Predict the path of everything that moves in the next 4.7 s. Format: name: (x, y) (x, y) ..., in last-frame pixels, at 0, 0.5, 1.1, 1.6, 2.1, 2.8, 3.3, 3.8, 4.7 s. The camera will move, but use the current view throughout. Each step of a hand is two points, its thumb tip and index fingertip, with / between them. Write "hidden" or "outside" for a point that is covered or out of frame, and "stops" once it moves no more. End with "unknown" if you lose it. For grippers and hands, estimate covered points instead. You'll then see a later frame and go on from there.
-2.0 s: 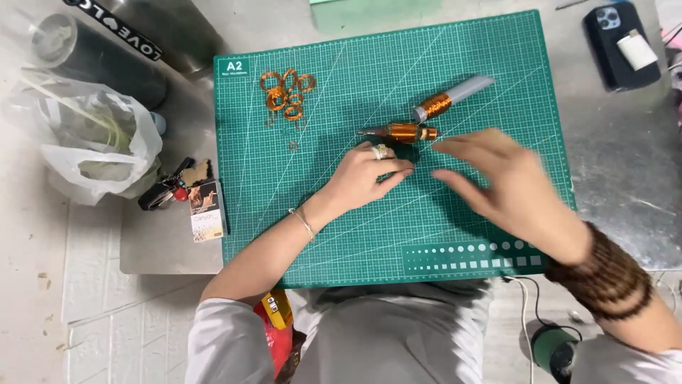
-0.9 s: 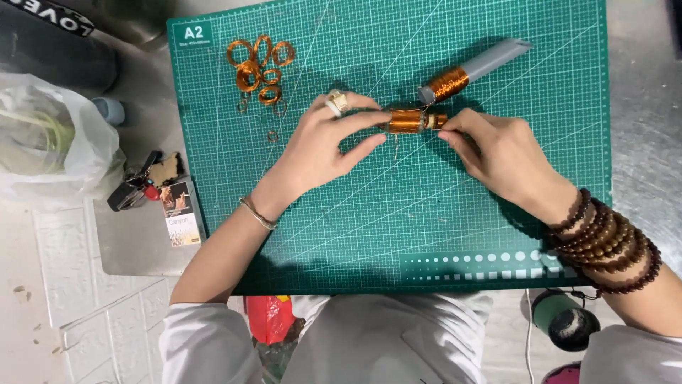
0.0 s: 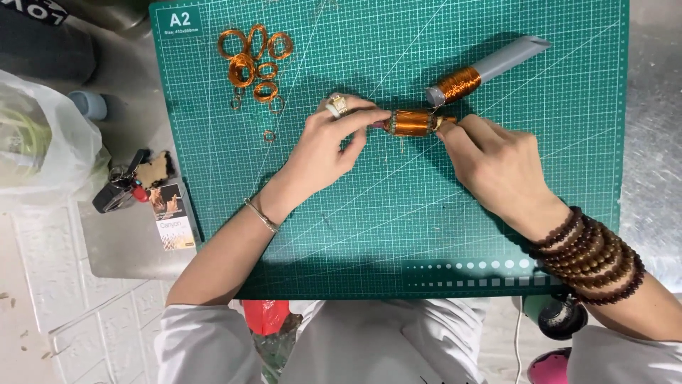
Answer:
left hand: (362, 126)/(386, 119) (375, 132)/(385, 122) (379, 131)/(386, 124) (380, 131)/(387, 126) (382, 130)/(389, 125) (381, 130)/(389, 127) (384, 132)/(390, 125) (378, 134)/(381, 133) (246, 154)/(245, 154)
right hand: (453, 129)/(456, 143) (455, 122)/(450, 127) (446, 125)/(450, 129) (443, 128)/(444, 130) (454, 130)/(453, 136) (454, 129)/(455, 131) (455, 133)/(454, 133) (465, 134)/(463, 124) (537, 109)/(521, 82)

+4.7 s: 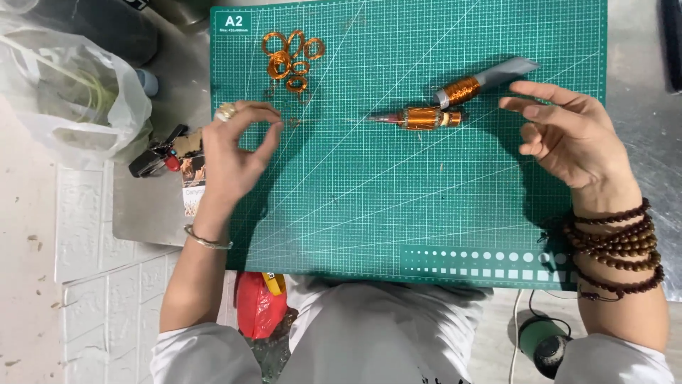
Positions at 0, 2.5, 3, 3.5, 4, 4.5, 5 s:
thin copper wire strand: (325, 121) hidden hidden hidden (375, 86) (376, 89) hidden
left hand: (282, 123)/(281, 123) (418, 234)/(431, 216) (215, 150)/(200, 130) (253, 153)/(245, 135) (375, 109)/(386, 103) (385, 122)/(393, 114) (351, 108)/(364, 112)

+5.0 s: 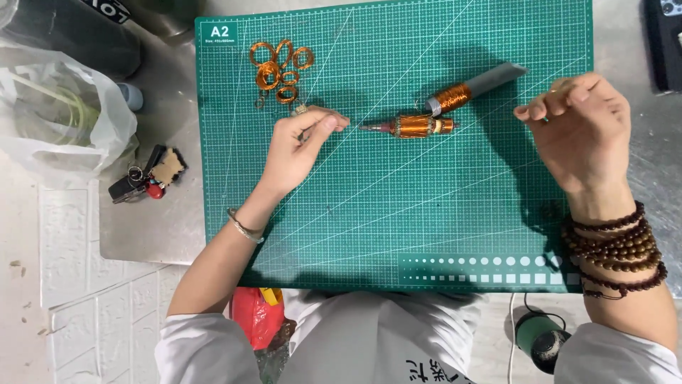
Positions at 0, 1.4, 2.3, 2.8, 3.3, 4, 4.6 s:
copper-wound motor armature: (412, 126) (412, 126) (412, 126) (412, 126) (412, 126) (390, 149) (412, 135)
left hand: (335, 121)/(349, 124) (278, 129)/(311, 124) (206, 106)/(246, 100) (185, 97)/(227, 90) outside unknown
right hand: (566, 94)/(564, 101) (502, 129)/(507, 122) (494, 120)/(493, 122) (475, 125)/(495, 128) (453, 139)/(447, 128) (414, 134)/(401, 148) (413, 206)/(403, 214)

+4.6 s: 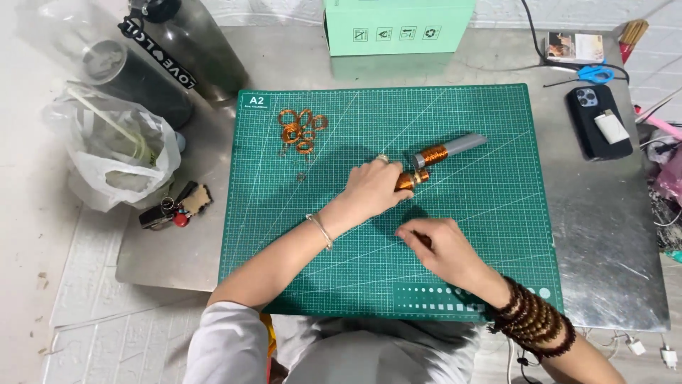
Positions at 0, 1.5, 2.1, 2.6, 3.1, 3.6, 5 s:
copper-wound motor armature: (402, 182) (361, 154) (371, 166) (359, 162) (350, 161) (355, 158) (339, 148)
thin copper wire strand: hidden (401, 213) (397, 214) (395, 216) (393, 235) (394, 229) (511, 213)
left hand: (410, 196)/(398, 180) (358, 154)/(363, 135) (369, 164)/(373, 145) (356, 158)/(361, 139) (343, 151)/(356, 136) (355, 158)/(361, 133) (336, 146)/(348, 126)
right hand: (403, 232)/(396, 239) (419, 242)/(443, 267) (427, 249)/(432, 223) (410, 235)/(412, 251) (399, 248)/(419, 269) (407, 251)/(424, 276) (549, 234)/(538, 240)

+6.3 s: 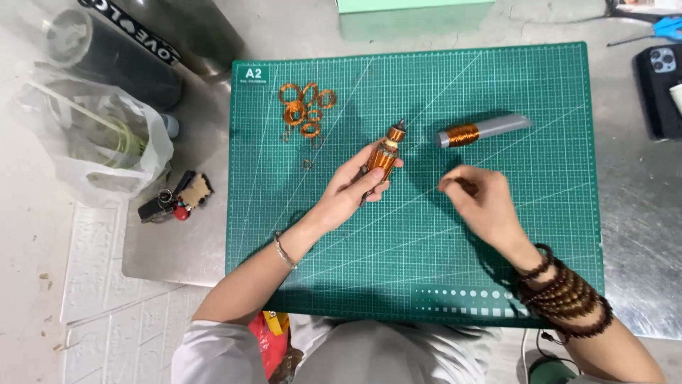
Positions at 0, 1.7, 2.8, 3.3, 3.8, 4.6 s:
copper-wound motor armature: (383, 160) (376, 156) (382, 162) (383, 156) (382, 156) (392, 174)
thin copper wire strand: hidden (481, 153) hidden hidden (401, 183) (435, 181)
left hand: (382, 170)/(392, 137) (381, 172)/(388, 133) (392, 181)/(396, 139) (376, 166)/(388, 132) (372, 164)/(384, 130) (383, 180)/(399, 165)
right hand: (449, 181)/(439, 191) (609, 183)/(638, 127) (398, 124)/(402, 133) (400, 183)/(403, 169) (411, 189)/(405, 188) (429, 178)/(428, 173)

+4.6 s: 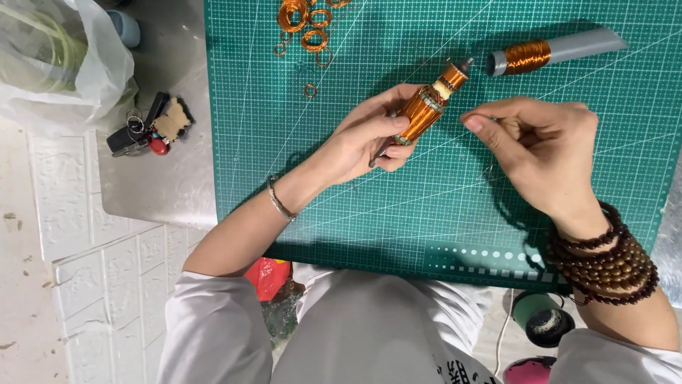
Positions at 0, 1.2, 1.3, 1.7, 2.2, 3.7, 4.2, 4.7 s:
copper-wound motor armature: (420, 115) (426, 128) (425, 129) (424, 129) (424, 118) (382, 100) stops
thin copper wire strand: (474, 126) (482, 98) (481, 100) (485, 101) (498, 159) (618, 147) (613, 146) (605, 143)
left hand: (407, 123)/(430, 102) (413, 133)/(440, 108) (413, 135)/(440, 108) (411, 142)/(441, 109) (421, 147)/(441, 115) (393, 110)/(399, 103) (505, 148)/(520, 84) (586, 160)/(605, 138)
right hand: (469, 122)/(469, 116) (489, 99)/(493, 98) (489, 99)/(493, 98) (490, 98)/(496, 97) (487, 108)/(488, 107) outside (645, 157)/(662, 167) (636, 172)/(643, 164)

